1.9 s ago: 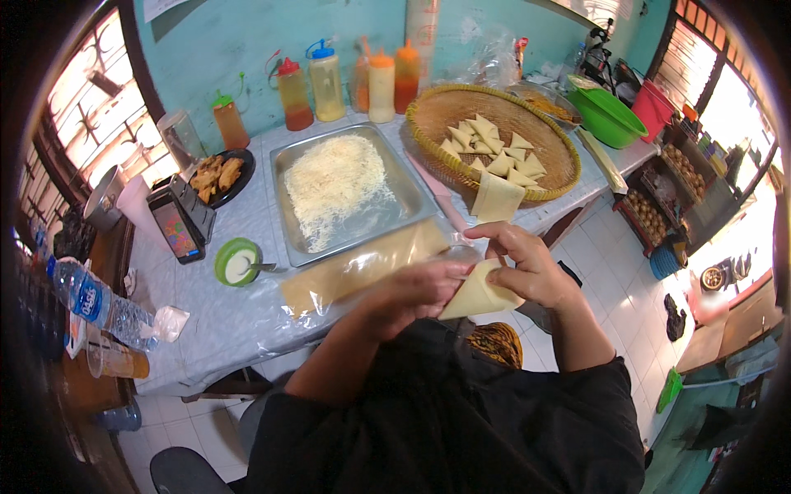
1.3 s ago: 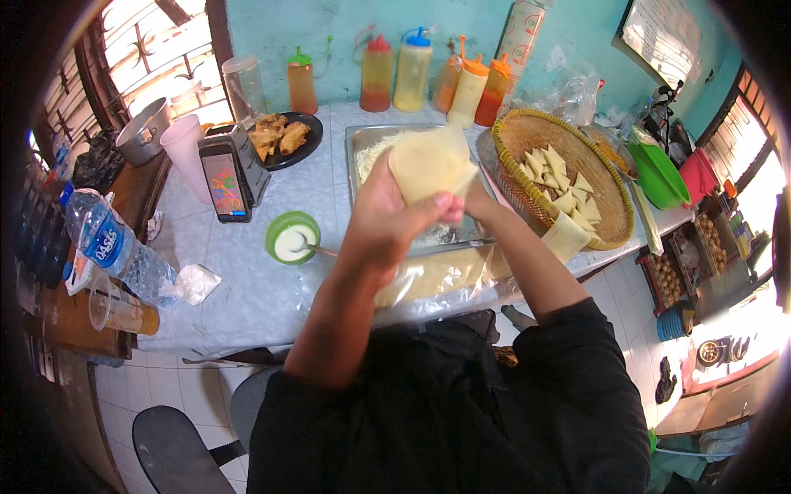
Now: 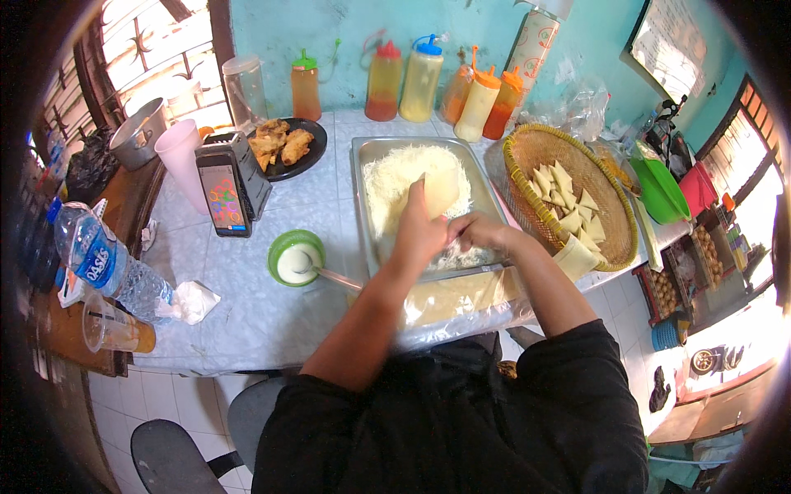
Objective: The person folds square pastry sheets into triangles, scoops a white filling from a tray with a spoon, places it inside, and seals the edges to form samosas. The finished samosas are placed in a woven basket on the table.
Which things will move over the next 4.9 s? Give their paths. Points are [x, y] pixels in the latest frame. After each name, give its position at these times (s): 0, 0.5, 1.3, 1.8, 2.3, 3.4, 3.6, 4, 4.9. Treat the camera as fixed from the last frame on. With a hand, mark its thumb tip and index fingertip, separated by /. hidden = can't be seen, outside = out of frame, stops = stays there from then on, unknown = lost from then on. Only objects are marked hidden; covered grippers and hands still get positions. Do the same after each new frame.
folded pastry wrapper: [440, 191] [444, 201] [435, 193] [432, 182] [437, 192] [454, 202] [448, 198] [454, 206] [426, 182]
left hand: [438, 215]/[426, 177] [442, 226]/[434, 192] [440, 207]/[430, 182] [445, 203]/[431, 172] [437, 214]/[427, 180] [471, 210]/[462, 200] [471, 207]/[464, 200] [469, 210]/[468, 206] [440, 194]/[431, 175]
right hand: [460, 243]/[449, 243] [463, 188]/[441, 180] [462, 178]/[461, 172] [428, 267]/[428, 269] [478, 231]/[468, 228] [475, 183]/[461, 168] [468, 193]/[455, 179] [469, 189]/[455, 172] [429, 272]/[419, 272]

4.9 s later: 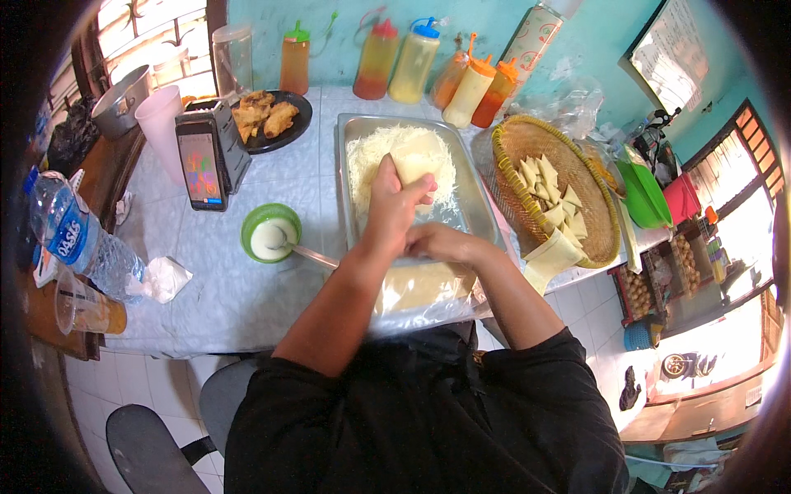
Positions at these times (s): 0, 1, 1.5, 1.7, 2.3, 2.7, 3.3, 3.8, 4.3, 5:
folded pastry wrapper: [415, 162] [438, 184] [446, 187] [443, 189] [462, 185] [471, 191] [466, 200] [473, 207] [480, 213] [454, 210]
left hand: [429, 176]/[420, 156] [439, 201]/[436, 171] [454, 192]/[457, 186] [447, 183]/[452, 177] [460, 193]/[464, 176] [461, 192]/[468, 184] [438, 178]/[453, 179] [432, 180]/[453, 190] [429, 172]/[458, 188] [452, 198]/[457, 204]
right hand: [410, 255]/[400, 255] [478, 171]/[476, 162] [465, 175]/[452, 161] [467, 166]/[456, 153] [490, 191]/[456, 171] [473, 201]/[461, 186] [458, 202]/[459, 175] [455, 214]/[448, 192] [453, 234]/[446, 197] [450, 213]/[436, 204]

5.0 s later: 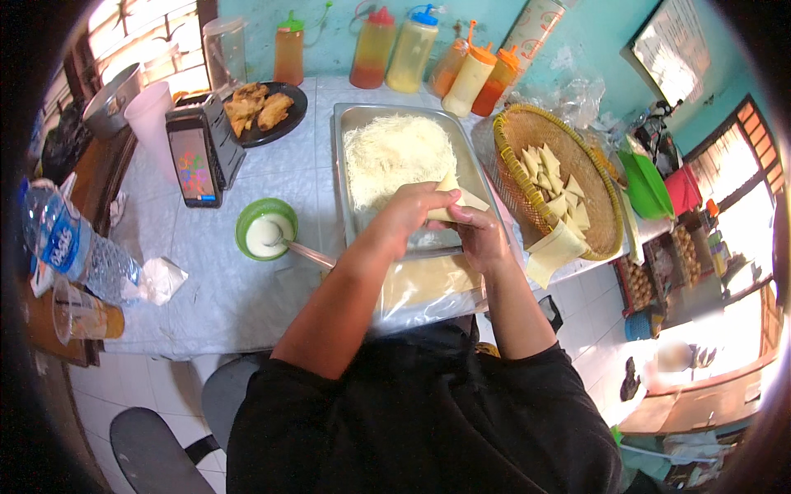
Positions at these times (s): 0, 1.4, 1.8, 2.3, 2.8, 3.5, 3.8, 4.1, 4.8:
folded pastry wrapper: [455, 201] [428, 186] [427, 192] [444, 182] [451, 182] [520, 251] [533, 288] [515, 326] [456, 303]
left hand: [452, 189]/[458, 195] [407, 175]/[411, 173] [406, 165]/[419, 165] [437, 192]/[448, 166] [444, 195]/[456, 175] [518, 269]/[513, 235] [525, 298]/[519, 266] [517, 325]/[518, 296] [447, 315]/[444, 275]
right hand: [451, 204]/[436, 195] [427, 215]/[421, 200] [436, 224]/[434, 191] [454, 207]/[459, 180] [436, 225]/[467, 178] [543, 261]/[516, 231] [548, 306]/[540, 268] [515, 333]/[525, 302] [461, 328]/[447, 291]

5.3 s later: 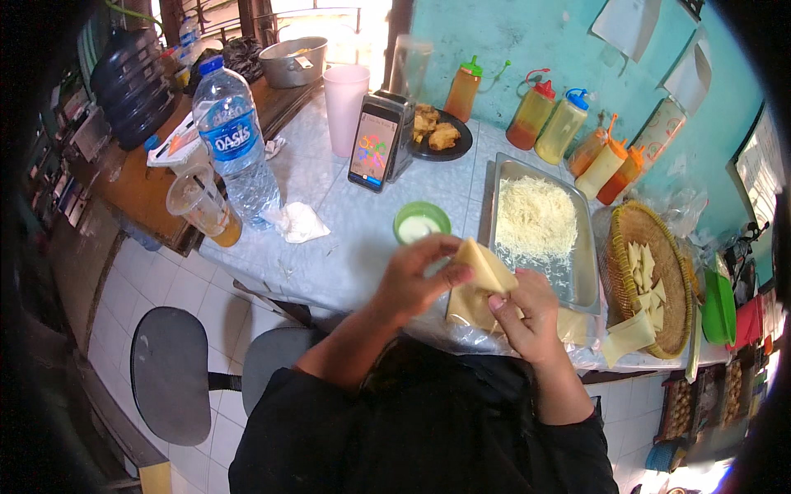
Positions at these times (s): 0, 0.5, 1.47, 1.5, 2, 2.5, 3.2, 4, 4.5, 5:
folded pastry wrapper: [483, 269] [409, 181] [394, 213] [394, 212] [394, 211] [391, 203] [520, 303] [563, 336] [562, 334] hidden
metal spoon: [440, 249] [437, 245] [434, 223] [434, 223] [443, 228] [434, 230] [446, 240] stops
left hand: [468, 271]/[467, 254] [401, 178]/[404, 174] [391, 203]/[395, 200] [393, 204]/[396, 201] [392, 204]/[396, 199] [387, 196]/[391, 189] [518, 312]/[516, 272] [557, 323]/[562, 314] [538, 341]/[536, 332] [539, 333]/[546, 316]
right hand: [494, 304]/[496, 295] [455, 278]/[445, 249] [465, 254]/[455, 229] [462, 254]/[452, 229] [471, 258]/[463, 232] [465, 257]/[460, 242] [509, 321]/[531, 279] [561, 351]/[572, 317] [566, 342]/[564, 315] [662, 358]/[670, 353]

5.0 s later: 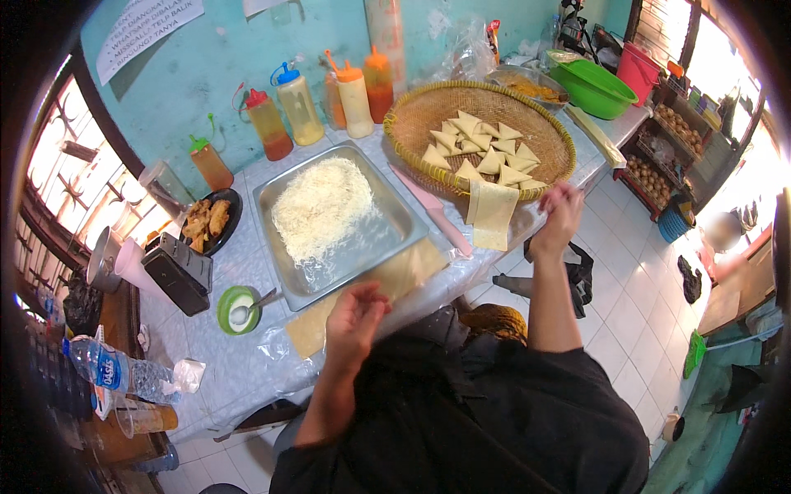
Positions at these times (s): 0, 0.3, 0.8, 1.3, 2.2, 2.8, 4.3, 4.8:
long pastry strip: [494, 215] [493, 221] [499, 265] [488, 265] [469, 287] [468, 290] [433, 323] [403, 315]
left hand: [380, 304]/[375, 284] [409, 304]/[410, 285] [472, 232]/[513, 241] [443, 220]/[447, 205] [357, 240]/[390, 219] [443, 266]/[474, 256] [385, 271]/[442, 256] [379, 273]/[407, 243]
right hand: [550, 194]/[557, 181] [498, 237]/[501, 226] [512, 318]/[497, 285] [557, 303]/[547, 295] [556, 297]/[526, 292] [523, 318]/[501, 298] [463, 337]/[457, 321] [456, 310]/[464, 261]

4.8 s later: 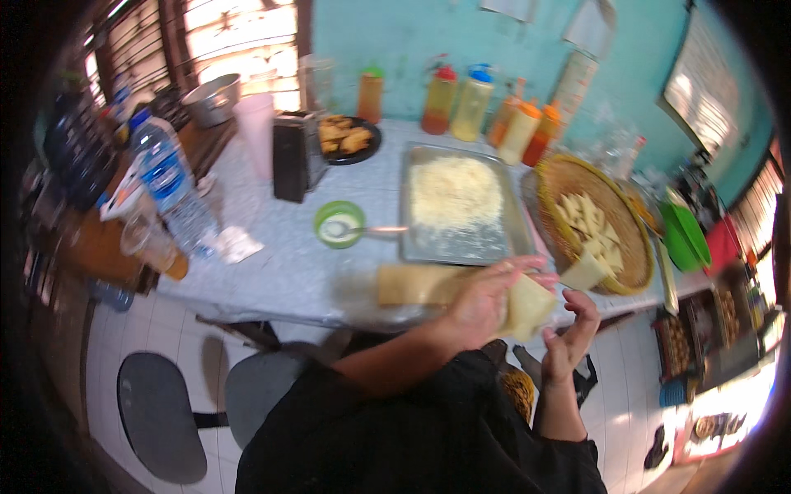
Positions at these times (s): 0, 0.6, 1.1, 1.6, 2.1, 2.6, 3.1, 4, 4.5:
long pastry strip: [526, 306] [523, 299] [450, 141] [440, 150] [468, 174] [478, 201] [475, 206] [465, 188] [452, 174]
left hand: [516, 268]/[540, 260] [524, 315]/[541, 289] [463, 171]/[454, 132] [453, 179]/[444, 141] [470, 205]/[469, 167] [477, 223]/[476, 194] [469, 225]/[468, 198] [471, 196]/[467, 185] [464, 198]/[454, 170]
right hand: [547, 329]/[573, 295] [543, 294]/[523, 258] [474, 231]/[467, 213] [431, 240]/[415, 225] [442, 257]/[437, 257] [472, 267]/[459, 265] [509, 198]/[493, 185] [502, 189]/[498, 189] [486, 222]/[482, 218]

